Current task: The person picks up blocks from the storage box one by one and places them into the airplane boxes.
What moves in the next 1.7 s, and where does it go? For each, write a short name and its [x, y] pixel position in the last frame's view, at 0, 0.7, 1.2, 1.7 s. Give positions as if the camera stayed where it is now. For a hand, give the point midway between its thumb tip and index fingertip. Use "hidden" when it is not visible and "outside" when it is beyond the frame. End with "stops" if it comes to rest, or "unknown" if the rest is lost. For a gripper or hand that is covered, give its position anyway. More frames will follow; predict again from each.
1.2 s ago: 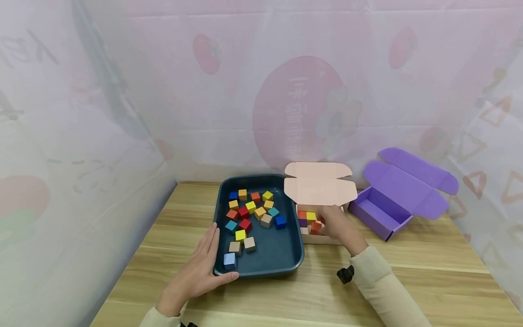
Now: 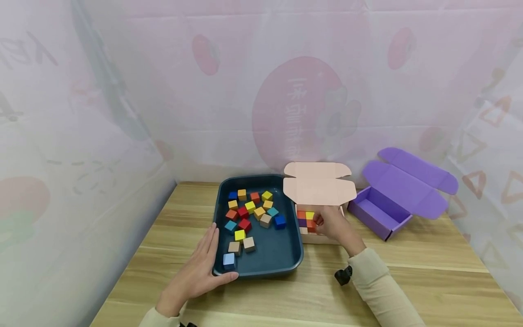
right hand: [305, 223] [281, 215] [252, 222] [243, 238]

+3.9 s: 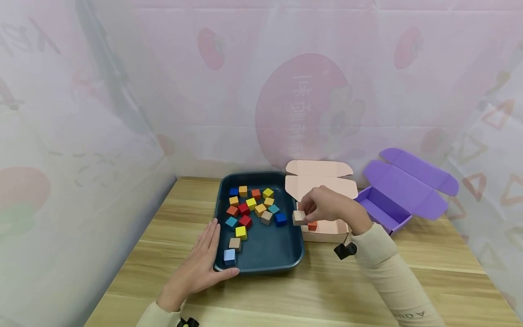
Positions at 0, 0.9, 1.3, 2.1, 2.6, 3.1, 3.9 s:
plain wooden cube block: [299, 217] [318, 226] [318, 229] [314, 229] [313, 229] [313, 229] hidden
right hand: [295, 219] [313, 229] [315, 230] [311, 232] [308, 225] [285, 210] [271, 212]

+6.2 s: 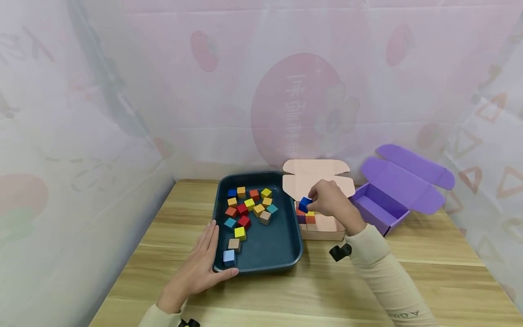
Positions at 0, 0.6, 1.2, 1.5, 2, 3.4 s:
dark blue cube block: [305, 204] [322, 212] stops
right hand: [301, 203] [318, 212] [316, 216] [316, 213] [314, 211] [266, 208]

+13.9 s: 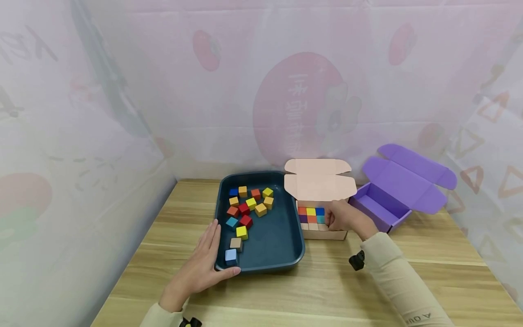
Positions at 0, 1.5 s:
right hand: [323, 226] [264, 205]

